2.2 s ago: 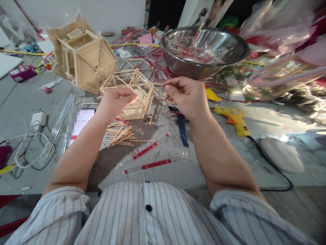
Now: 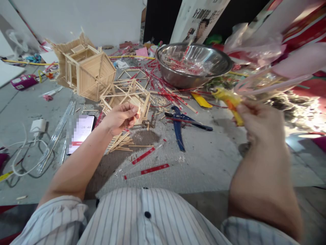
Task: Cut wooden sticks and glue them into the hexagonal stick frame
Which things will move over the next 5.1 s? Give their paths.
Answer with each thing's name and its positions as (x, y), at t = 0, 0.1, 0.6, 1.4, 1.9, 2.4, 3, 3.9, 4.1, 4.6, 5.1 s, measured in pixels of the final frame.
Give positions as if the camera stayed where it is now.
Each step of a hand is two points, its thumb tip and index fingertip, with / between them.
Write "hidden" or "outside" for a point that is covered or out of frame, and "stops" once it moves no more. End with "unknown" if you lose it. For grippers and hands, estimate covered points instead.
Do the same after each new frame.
yellow hot glue gun: (230, 101) (227, 87) (177, 93) (175, 107) (176, 106) (177, 105) (180, 104) (182, 102) (182, 102) (182, 101) (213, 91)
left hand: (141, 110)/(133, 114) (141, 110)/(132, 114) (137, 110)/(130, 114) (137, 110)/(131, 112) (137, 109)/(131, 112) (137, 110)/(132, 112) (138, 110)/(132, 113) (139, 111)/(133, 114) (139, 110)/(133, 113) (140, 112)/(133, 114) (133, 114)/(131, 117)
right hand: (232, 101)/(237, 101) (226, 93)/(227, 98) (169, 112)/(169, 105) (164, 122)/(163, 116) (164, 123)/(163, 115) (164, 122)/(164, 114) (164, 120)/(167, 115) (165, 118)/(169, 113) (165, 118)/(171, 113) (165, 116)/(171, 112) (188, 101)/(196, 100)

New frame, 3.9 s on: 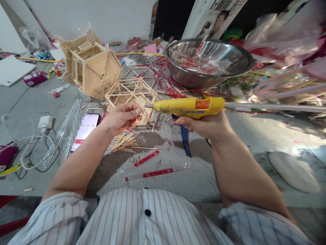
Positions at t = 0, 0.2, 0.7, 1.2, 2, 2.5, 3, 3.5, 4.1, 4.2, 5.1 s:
yellow hot glue gun: (193, 107) (193, 107) (194, 106) (229, 93) (238, 109) (237, 110) (236, 110) (237, 110) (238, 110) (237, 110) (233, 111)
left hand: (144, 112)/(137, 115) (145, 111)/(137, 114) (145, 113)/(137, 115) (137, 114)/(135, 117) (141, 108)/(138, 111) (143, 109)/(139, 112) (144, 110)/(138, 111) (144, 109)/(138, 112) (145, 106)/(143, 109) (143, 110)/(145, 106) (149, 117)/(148, 108)
right hand: (172, 121)/(177, 116) (172, 121)/(178, 116) (172, 119)/(180, 114) (199, 103)/(208, 102) (212, 118)/(224, 117) (213, 118)/(221, 118) (211, 119)/(221, 119) (212, 118)/(222, 117) (213, 118)/(223, 119) (212, 118)/(222, 118) (208, 119)/(218, 119)

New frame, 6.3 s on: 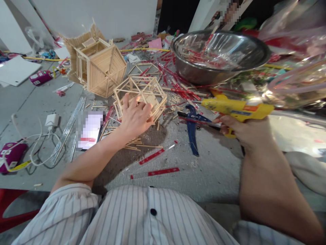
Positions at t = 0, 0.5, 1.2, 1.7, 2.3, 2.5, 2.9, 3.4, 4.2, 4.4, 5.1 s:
yellow hot glue gun: (238, 109) (236, 110) (233, 110) (233, 109) (233, 109) (234, 109) (234, 110) (231, 111) stops
large wooden stick lantern: (96, 63) (96, 63) (100, 66) (91, 66) (88, 64) (90, 63) stops
left hand: (148, 115)/(149, 111) (140, 117)/(140, 102) (96, 60)/(86, 47) (89, 73)/(77, 68) (77, 78)/(73, 75) (81, 71)/(75, 69) (88, 71)/(79, 55) (139, 122)/(145, 111) (138, 122)/(146, 113) (139, 123)/(145, 114) (132, 117)/(139, 110)
right hand: (214, 118)/(223, 117) (215, 118)/(220, 117) (212, 118)/(218, 118) stops

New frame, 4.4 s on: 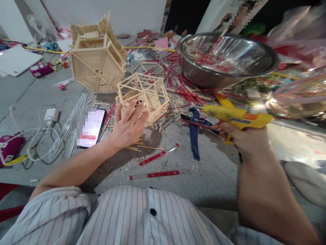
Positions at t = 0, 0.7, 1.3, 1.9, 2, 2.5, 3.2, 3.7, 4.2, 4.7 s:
left hand: (142, 123)/(149, 114) (135, 117)/(143, 109) (126, 107)/(126, 106) (128, 108)/(127, 107) (128, 108)/(127, 107) (129, 108)/(126, 106) (129, 109)/(127, 106) (141, 115)/(144, 110) (148, 110)/(143, 113) (146, 111)/(142, 115)
right hand: (217, 123)/(221, 122) (218, 123)/(222, 123) (215, 124)/(220, 122) (214, 123)/(218, 123) (213, 123)/(218, 123) (214, 124)/(218, 122) (213, 124)/(217, 123) (214, 124)/(218, 124) (214, 124)/(218, 122) (210, 124)/(216, 123)

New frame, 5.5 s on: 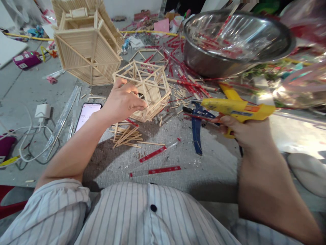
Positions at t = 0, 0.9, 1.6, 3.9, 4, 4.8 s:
left hand: (144, 104)/(141, 108) (141, 107)/(143, 109) (141, 101)/(139, 108) (142, 151)/(144, 152) (143, 147)/(142, 151) (140, 146)/(140, 151)
right hand: (215, 117)/(222, 116) (214, 118)/(220, 115) (213, 118)/(220, 115) (213, 119)/(218, 119) stops

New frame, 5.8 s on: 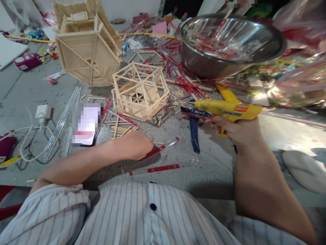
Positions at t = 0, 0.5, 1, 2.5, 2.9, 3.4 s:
yellow hot glue gun: (229, 110) (239, 88) (218, 94) (206, 113) (207, 112) (208, 111)
left hand: (143, 149)/(143, 150) (150, 108)/(145, 113) (151, 111)/(148, 111) (149, 106)/(146, 111) stops
right hand: (208, 118)/(214, 116) (211, 102)/(213, 98) (193, 108)/(195, 109) (180, 130)/(185, 121) (180, 128)/(186, 119) (183, 128)/(184, 117)

